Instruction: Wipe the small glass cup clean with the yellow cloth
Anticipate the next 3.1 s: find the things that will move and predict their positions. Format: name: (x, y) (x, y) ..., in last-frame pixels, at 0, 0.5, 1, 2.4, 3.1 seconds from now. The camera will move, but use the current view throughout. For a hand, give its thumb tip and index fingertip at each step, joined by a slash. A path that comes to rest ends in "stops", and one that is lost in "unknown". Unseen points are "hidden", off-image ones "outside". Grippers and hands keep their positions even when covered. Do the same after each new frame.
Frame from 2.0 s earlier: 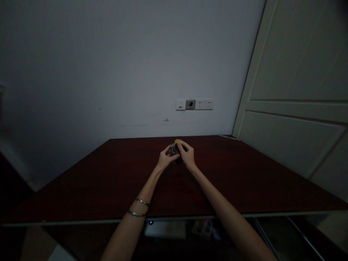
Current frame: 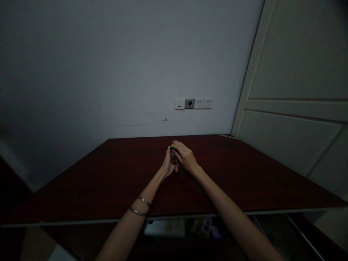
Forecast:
yellow and black cloth: (175, 148) (180, 152) (178, 153) (178, 151) (181, 153)
right hand: (174, 152)/(170, 145) (171, 158)/(166, 150) (169, 162)/(163, 156) (177, 152)/(173, 146) (172, 164)/(165, 160)

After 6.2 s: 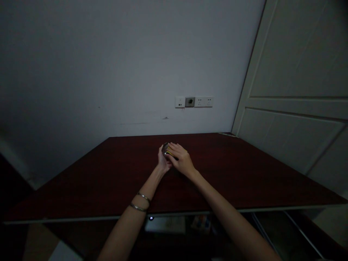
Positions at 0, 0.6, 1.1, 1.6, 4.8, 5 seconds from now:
yellow and black cloth: (171, 154) (174, 152) (175, 151) (180, 151) (182, 151) (184, 155)
left hand: (164, 146)/(171, 150) (168, 146)/(173, 154) (169, 146)/(175, 155) (167, 146)/(175, 153) (166, 145)/(174, 146) (169, 145)/(179, 149)
right hand: (168, 156)/(164, 150) (172, 155)/(168, 148) (173, 154)/(169, 147) (177, 147)/(175, 142) (167, 161)/(163, 156) (187, 146)/(182, 142)

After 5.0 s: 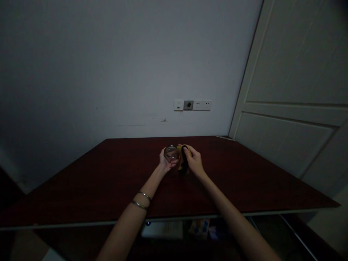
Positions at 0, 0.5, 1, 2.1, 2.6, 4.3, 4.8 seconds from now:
yellow and black cloth: (183, 158) (189, 154) (182, 156) (185, 154) (183, 156) (172, 157) (174, 145)
right hand: (186, 149)/(180, 145) (169, 151)/(165, 147) (166, 165)/(161, 160) (188, 141)/(184, 139) (188, 147)/(182, 149) (174, 165)/(167, 158) (174, 154)/(167, 146)

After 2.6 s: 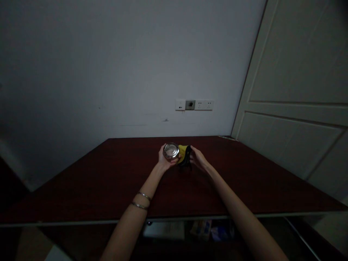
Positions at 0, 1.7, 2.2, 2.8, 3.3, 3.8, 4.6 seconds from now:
small glass cup: (171, 152) (169, 150) (174, 156) (169, 151) (173, 152) (179, 153) (180, 154)
yellow and black cloth: (184, 156) (174, 157) (175, 145) (178, 161) (186, 148) (189, 152) (185, 154)
left hand: (166, 144)/(177, 151) (164, 145)/(170, 146) (169, 146)/(179, 155) (163, 145)/(171, 148) (171, 146)/(173, 148) (184, 161)/(176, 145) (185, 163)/(177, 146)
right hand: (189, 147)/(183, 149) (176, 165)/(168, 158) (176, 154)/(168, 145) (178, 161)/(173, 155) (191, 140)/(188, 138) (190, 142)/(187, 143) (184, 145)/(180, 147)

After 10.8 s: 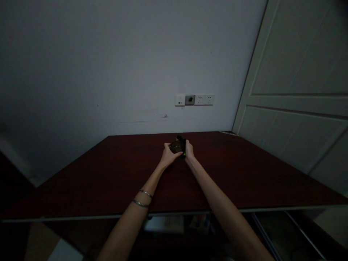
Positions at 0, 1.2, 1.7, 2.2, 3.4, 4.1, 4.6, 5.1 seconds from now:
left hand: (181, 153)/(172, 144) (178, 149)/(170, 142) (177, 146)/(172, 143) (181, 148)/(177, 143) (183, 150)/(180, 145) (181, 149)/(176, 141) (183, 150)/(180, 143) (180, 149)/(170, 142)

